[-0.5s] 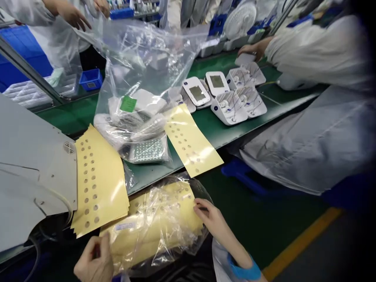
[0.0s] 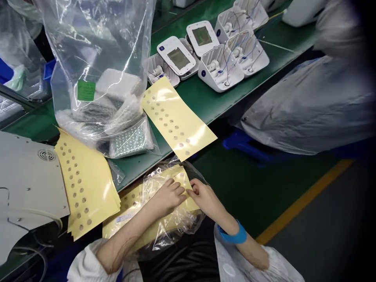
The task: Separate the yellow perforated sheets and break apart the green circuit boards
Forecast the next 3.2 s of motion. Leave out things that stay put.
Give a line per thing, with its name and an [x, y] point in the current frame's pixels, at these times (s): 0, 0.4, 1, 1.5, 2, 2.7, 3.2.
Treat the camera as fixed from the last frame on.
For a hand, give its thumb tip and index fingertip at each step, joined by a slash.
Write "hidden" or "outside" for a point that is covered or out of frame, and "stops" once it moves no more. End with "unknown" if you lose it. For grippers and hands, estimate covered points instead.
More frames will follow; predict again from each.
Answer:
left hand: [178, 199]/[183, 198] [176, 202]/[183, 200] [178, 203]/[187, 196] [178, 200]/[184, 197] [183, 205]/[183, 199] [186, 200]/[184, 198] [190, 199]/[187, 193]
right hand: [189, 189]/[189, 189] [189, 190]/[186, 191] [189, 189]/[187, 190] [186, 190]/[184, 190] [188, 192]/[182, 187] [190, 195]/[182, 188] [184, 198]/[187, 199]

